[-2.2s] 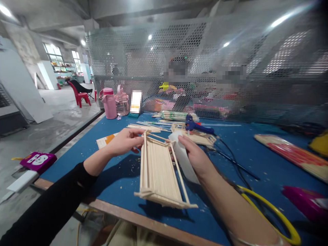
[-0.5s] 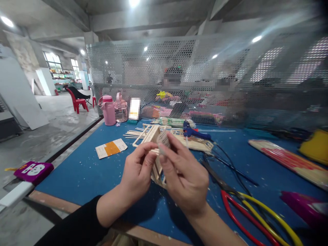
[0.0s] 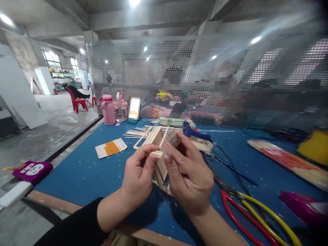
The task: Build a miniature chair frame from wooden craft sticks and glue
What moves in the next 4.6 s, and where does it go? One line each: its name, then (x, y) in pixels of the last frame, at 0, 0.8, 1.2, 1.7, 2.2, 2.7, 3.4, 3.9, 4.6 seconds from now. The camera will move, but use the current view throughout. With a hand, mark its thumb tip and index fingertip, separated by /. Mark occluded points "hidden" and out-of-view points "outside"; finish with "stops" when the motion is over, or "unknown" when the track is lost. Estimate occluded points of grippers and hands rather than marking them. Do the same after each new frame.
wooden stick chair frame: (159, 156) (156, 153) (152, 141) (152, 141) (153, 143) (153, 145) (153, 141) (153, 142) (151, 140)
white sandpaper piece: (170, 140) (161, 148) (152, 162) (151, 161) (159, 148) (162, 152) (154, 153) (158, 153) (157, 157)
left hand: (155, 152)/(158, 149) (150, 149)/(155, 147) (150, 151)/(153, 146) (147, 151)/(147, 136) (147, 150)/(148, 137) (147, 150)/(147, 135) (146, 148)/(146, 134) (146, 148)/(145, 133) (145, 146)/(143, 132)
right hand: (163, 160)/(160, 145) (160, 163)/(155, 147) (156, 174)/(148, 159) (153, 173)/(146, 159) (156, 168)/(152, 154) (156, 168)/(153, 155) (154, 170)/(149, 157) stops

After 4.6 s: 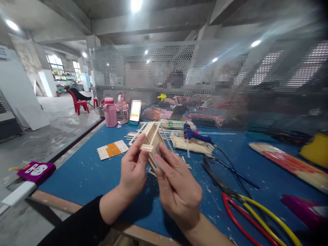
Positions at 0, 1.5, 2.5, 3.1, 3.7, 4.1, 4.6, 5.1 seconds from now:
wooden stick chair frame: (152, 141) (152, 139) (149, 137) (150, 139) (141, 122) (134, 152) (137, 154) (148, 163)
white sandpaper piece: (158, 157) (156, 160) (155, 162) (151, 157) (200, 139) (185, 137) (167, 158) (178, 162)
left hand: (147, 147)/(144, 133) (147, 149)/(148, 140) (146, 147)/(145, 138) (147, 148)/(148, 140) (145, 145)/(153, 139) (145, 176)/(158, 176) (122, 145)/(121, 146) (112, 155)/(110, 141)
right hand: (155, 171)/(150, 155) (156, 169)/(150, 152) (155, 170)/(148, 154) (154, 170)/(147, 155) (198, 145)/(184, 138) (185, 140)/(179, 136) (170, 141)/(158, 142) (175, 142)/(164, 145)

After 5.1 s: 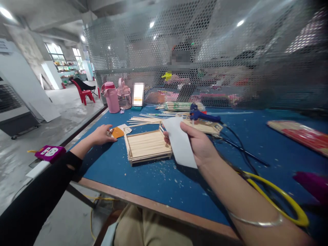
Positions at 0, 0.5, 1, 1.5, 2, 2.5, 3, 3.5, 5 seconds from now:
wooden stick chair frame: (149, 146) (149, 146) (149, 146) (149, 146) (149, 146) (149, 146) (149, 146) (144, 138) (151, 145)
white sandpaper piece: (180, 141) (177, 147) (176, 142) (202, 133) (192, 139) (180, 148) (181, 145) stops
orange and white card: (120, 131) (132, 115) (127, 117) stops
left hand: (117, 139)/(114, 127) (128, 118)/(127, 120) (127, 133)/(130, 128) (129, 145)/(132, 140) (137, 143)/(146, 134) (117, 151)/(117, 145) (127, 151)/(123, 149) (164, 166)/(157, 132) (135, 119)/(145, 124)
right hand: (177, 122)/(166, 125) (179, 127)/(167, 127) (180, 123)/(168, 123) (206, 114)/(192, 115) (196, 122)/(181, 121) (177, 133)/(166, 132) (180, 128)/(169, 131) (184, 127)/(172, 129) (180, 122)/(170, 129)

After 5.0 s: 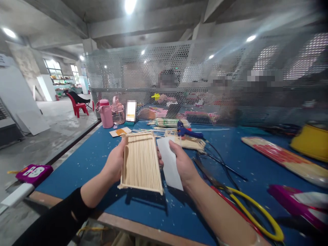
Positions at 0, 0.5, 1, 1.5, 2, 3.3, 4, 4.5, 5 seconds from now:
wooden stick chair frame: (141, 163) (142, 166) (144, 172) (139, 172) (134, 159) (134, 153) (132, 150) (138, 149) (141, 149)
white sandpaper piece: (170, 163) (173, 160) (176, 157) (179, 155) (180, 154) (152, 154) (148, 154) (154, 150) (156, 152)
left hand: (127, 137)/(136, 140) (135, 154)/(120, 134) (151, 156)/(158, 138) (151, 154)/(154, 150) (141, 138)/(139, 140) (137, 161)/(135, 149) (142, 157)/(144, 153) (150, 159)/(152, 157) (153, 159)/(155, 158)

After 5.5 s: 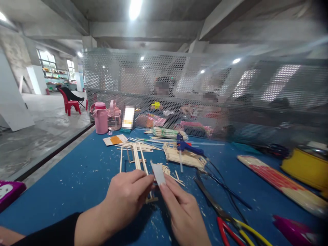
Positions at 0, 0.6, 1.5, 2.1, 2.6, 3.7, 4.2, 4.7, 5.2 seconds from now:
wooden stick chair frame: (137, 166) (137, 164) (139, 165) (139, 163) (138, 164) (140, 165) (140, 165) (140, 166) (144, 170)
white sandpaper piece: (159, 175) (161, 182) (160, 177) (161, 182) (159, 182) (161, 178) (161, 175) (161, 186) (182, 162)
left hand: (152, 183)/(155, 178) (153, 183)/(155, 179) (156, 185)/(157, 181) (155, 186)/(158, 181) (154, 184)/(156, 180) (154, 184)/(156, 185) (157, 186)/(158, 183) (156, 184)/(157, 182) (145, 189)/(146, 187)
right hand: (158, 181)/(149, 171) (156, 177)/(148, 169) (159, 174)/(150, 170) (158, 179)/(153, 168) (156, 176)/(153, 164) (154, 170)/(157, 160) (161, 172)/(158, 163) (158, 176)/(157, 165) (183, 150)/(183, 148)

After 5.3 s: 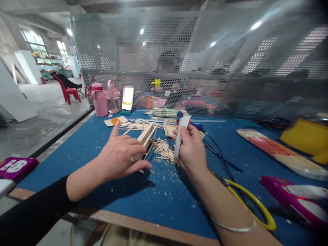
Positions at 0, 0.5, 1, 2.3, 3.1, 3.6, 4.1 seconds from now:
wooden stick chair frame: (145, 142) (146, 148) hidden (125, 144) (124, 142) (124, 142) (132, 140)
white sandpaper piece: (181, 135) (177, 140) (173, 143) (177, 141) (176, 141) (178, 141) (183, 136)
left hand: (148, 160)/(145, 155) (144, 161)/(145, 140) unknown
right hand: (180, 125)/(180, 124) (176, 128)/(174, 129) (173, 131)/(171, 134) (180, 128)/(176, 132) (178, 128)/(175, 131) (179, 128)/(175, 131) (184, 125)/(180, 126)

